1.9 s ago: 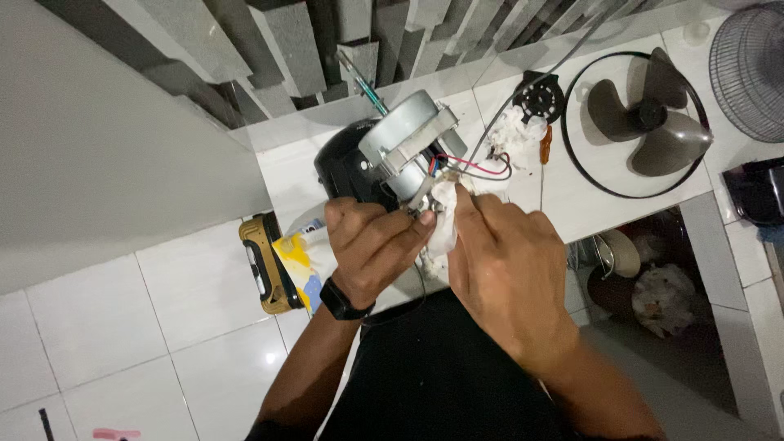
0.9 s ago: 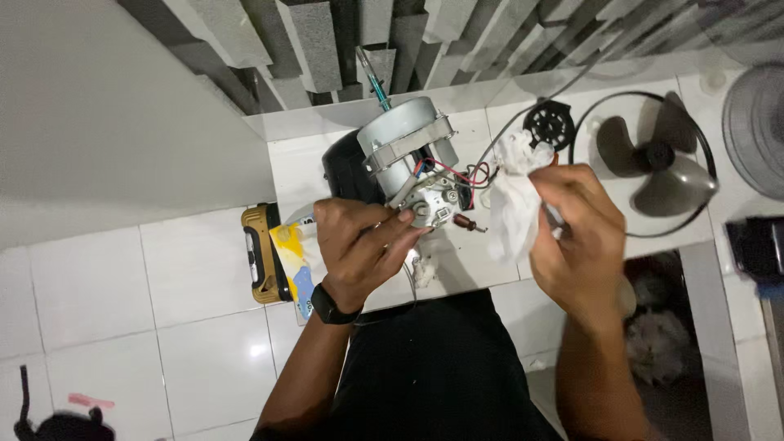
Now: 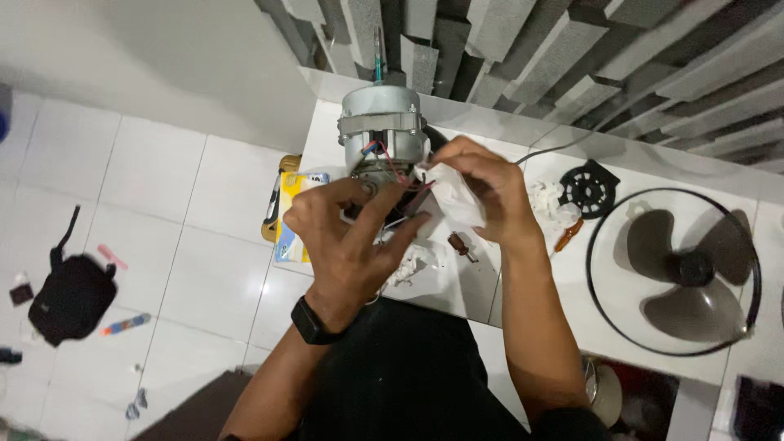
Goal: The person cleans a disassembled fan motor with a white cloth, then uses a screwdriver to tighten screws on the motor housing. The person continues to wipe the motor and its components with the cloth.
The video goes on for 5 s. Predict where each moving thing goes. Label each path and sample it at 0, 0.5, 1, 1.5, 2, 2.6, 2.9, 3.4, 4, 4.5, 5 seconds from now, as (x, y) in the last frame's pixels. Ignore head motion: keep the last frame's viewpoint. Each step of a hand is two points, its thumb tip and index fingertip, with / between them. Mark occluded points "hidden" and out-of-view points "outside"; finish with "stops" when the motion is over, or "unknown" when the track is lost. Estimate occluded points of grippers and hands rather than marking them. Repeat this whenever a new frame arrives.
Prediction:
silver fan motor: (382, 137) (395, 134) (405, 135) (392, 134) (378, 143) (394, 142) (402, 132) (399, 134) (402, 147) (404, 148) (414, 144)
white wiping cloth: (453, 194) (433, 189) (439, 196) hidden hidden hidden (389, 185) (388, 188) (385, 186) (390, 197) (412, 222)
left hand: (426, 218)/(402, 181) (421, 217)/(367, 176) (421, 213)/(338, 154) (414, 232)/(324, 156) (399, 230)/(352, 165) (379, 199)/(361, 152) (378, 187)/(373, 144) (380, 184)/(375, 136) (394, 196)/(384, 132) (395, 198)/(386, 135) (398, 200)/(391, 157)
right hand: (435, 204)/(433, 172) (415, 182)/(437, 170) (420, 185)/(434, 173) (399, 201)/(401, 175) (390, 204)/(394, 188) (422, 196)/(425, 179) (398, 181)/(404, 171) (374, 170)/(390, 162) (374, 184)/(391, 170) (383, 188)/(396, 182) (415, 211)/(417, 197)

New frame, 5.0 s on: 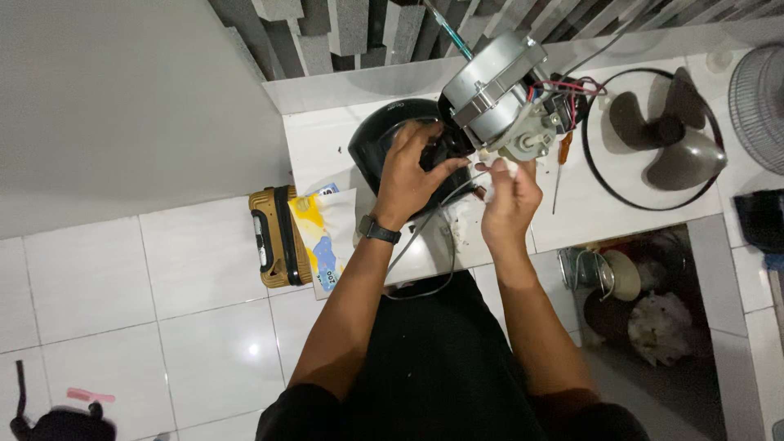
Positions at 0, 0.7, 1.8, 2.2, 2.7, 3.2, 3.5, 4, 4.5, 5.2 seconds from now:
silver fan motor: (500, 92) (497, 96) (521, 61) stops
white wiping cloth: (494, 174) (499, 161) (476, 173) (567, 153) hidden hidden hidden hidden hidden hidden
stubby brown-handled screwdriver: (480, 192) (480, 192) (480, 192) (480, 192) (499, 179) (472, 192) (490, 190) (601, 132) (640, 118) (604, 140)
small screw: hidden hidden hidden hidden hidden hidden (492, 184) (561, 168) (601, 151) (583, 158)
left hand: (463, 162)/(439, 126) (461, 164)/(438, 127) (475, 185)/(474, 172) (483, 214)/(474, 210) (527, 197)/(519, 190) (486, 187)/(486, 179) (493, 181)/(489, 174) (552, 180)/(549, 173) (593, 162)/(593, 148) (568, 157)/(563, 144)
right hand: (494, 162)/(487, 150) (492, 152)/(499, 145) (477, 181)/(479, 167) (549, 149)/(551, 137) (510, 180)/(511, 167) (480, 182)/(478, 176) (500, 183)/(495, 176) (619, 138)/(620, 89) (716, 137)/(733, 54) (637, 140)/(638, 112)

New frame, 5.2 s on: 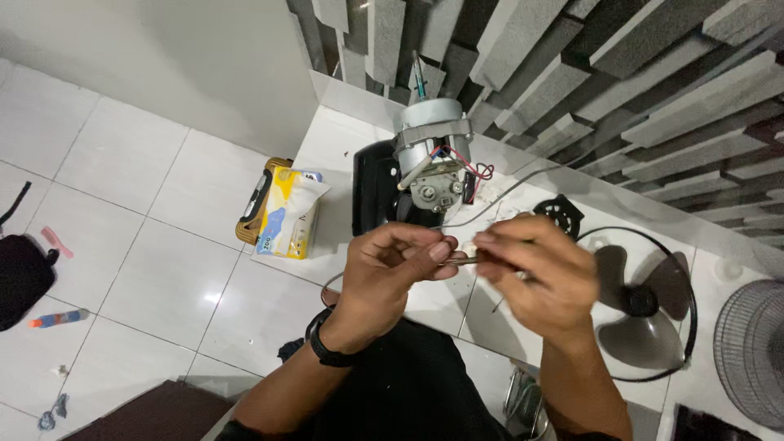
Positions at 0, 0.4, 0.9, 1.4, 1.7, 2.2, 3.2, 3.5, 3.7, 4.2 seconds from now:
silver fan motor: (434, 149) (434, 149) (434, 149) (434, 149) (434, 149) (435, 161) stops
stubby brown-handled screwdriver: (490, 258) (481, 248) (482, 245) (492, 226) (496, 210) (484, 188) (468, 175) stops
small screw: (450, 260) (451, 254) (454, 243) (446, 227) (464, 210) (455, 189) hidden hidden hidden hidden
left hand: (436, 251)/(440, 238) (432, 259)/(438, 248) (442, 254)/(444, 237) (446, 244)/(444, 206) (445, 237)/(428, 198) (458, 241)/(472, 163) (449, 247)/(465, 158) stops
right hand: (473, 262)/(483, 237) (464, 258)/(482, 236) (485, 263)/(498, 247) (496, 237)/(514, 228) (500, 222)/(516, 208) (487, 207)/(498, 194) (470, 197)/(480, 183) stops

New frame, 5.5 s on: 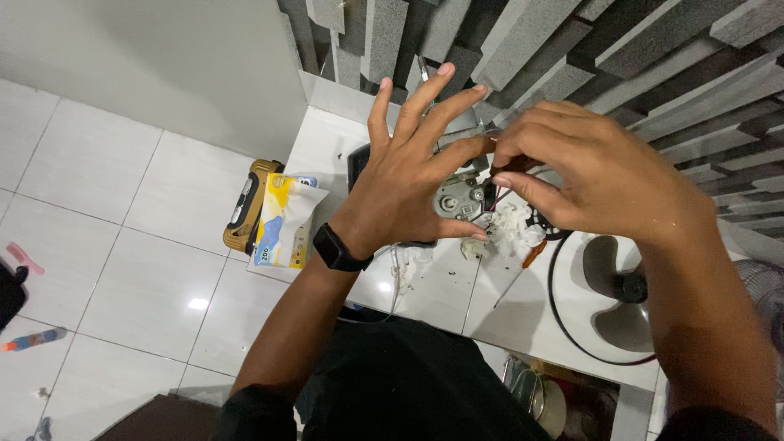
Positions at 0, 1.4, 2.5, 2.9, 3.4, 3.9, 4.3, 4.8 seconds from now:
silver fan motor: (457, 165) (456, 156) (449, 145) (449, 142) (449, 141) (451, 146) (460, 148) (461, 152)
stubby brown-handled screwdriver: (507, 165) (521, 162) (524, 166) (526, 163) (526, 164) (518, 168) (512, 168) (513, 171)
left hand: (477, 244)/(491, 156) (494, 241)/(465, 196) (492, 221)/(457, 188) (492, 220)/(452, 198) (501, 226)/(456, 202) (504, 228)/(456, 201) (491, 214)/(461, 194) (456, 193)/(451, 189)

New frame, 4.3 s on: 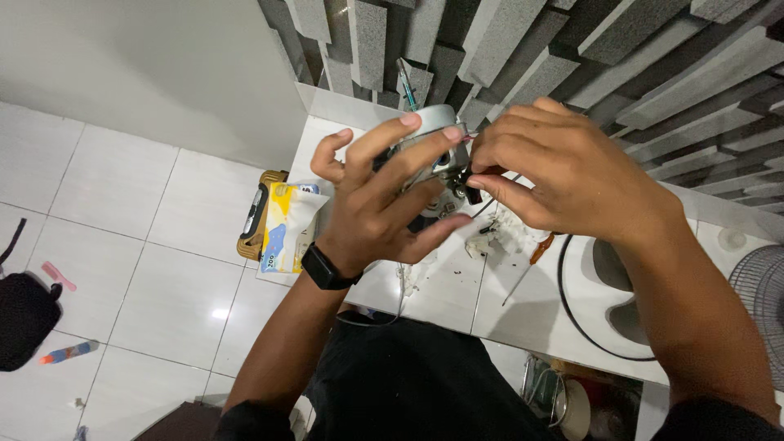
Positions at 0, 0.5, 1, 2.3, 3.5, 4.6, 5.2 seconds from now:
silver fan motor: (431, 153) (432, 157) (428, 157) (399, 110) (429, 140) (435, 146) (434, 148)
stubby brown-handled screwdriver: (483, 170) (483, 173) (467, 168) hidden (457, 145) (476, 143) (476, 146)
gray power cord with plug: (484, 208) (484, 208) (484, 208) (537, 119) (491, 210) stops
left hand: (466, 217)/(437, 198) (430, 198)/(424, 194) (439, 190)/(436, 187) (422, 125)/(408, 102) (417, 168)/(450, 135) (455, 214)/(453, 133) (461, 203)/(456, 147)
right hand: (471, 190)/(482, 172) (471, 191)/(483, 175) (474, 195)/(461, 165) outside (472, 175)/(465, 130) (476, 165)/(477, 122) (479, 169)/(480, 132)

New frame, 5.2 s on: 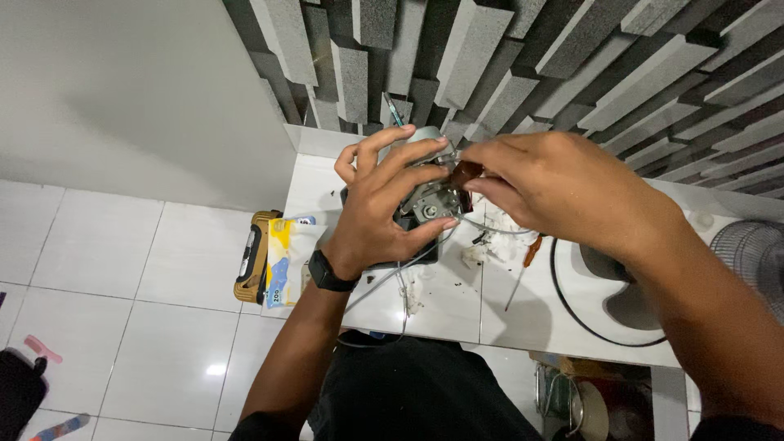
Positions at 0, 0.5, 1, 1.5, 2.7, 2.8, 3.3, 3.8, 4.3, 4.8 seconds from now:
stubby brown-handled screwdriver: (464, 173) (457, 184) (460, 185) (462, 186) (459, 181) (465, 187) (462, 193) stops
left hand: (457, 225)/(445, 175) (457, 212)/(442, 173) (452, 241)/(436, 169) (447, 245)/(434, 158) (447, 240)/(433, 157) (449, 242)/(438, 168) (448, 251)/(446, 176) (449, 253)/(444, 171) stops
right hand: (469, 193)/(466, 161) (463, 207)/(453, 170) (442, 196)/(455, 165) (459, 208)/(489, 179) (457, 204)/(474, 174) (485, 211)/(470, 171) (462, 215)/(487, 180) (473, 215)/(471, 179) (451, 195)/(479, 175) (456, 212)/(484, 176)

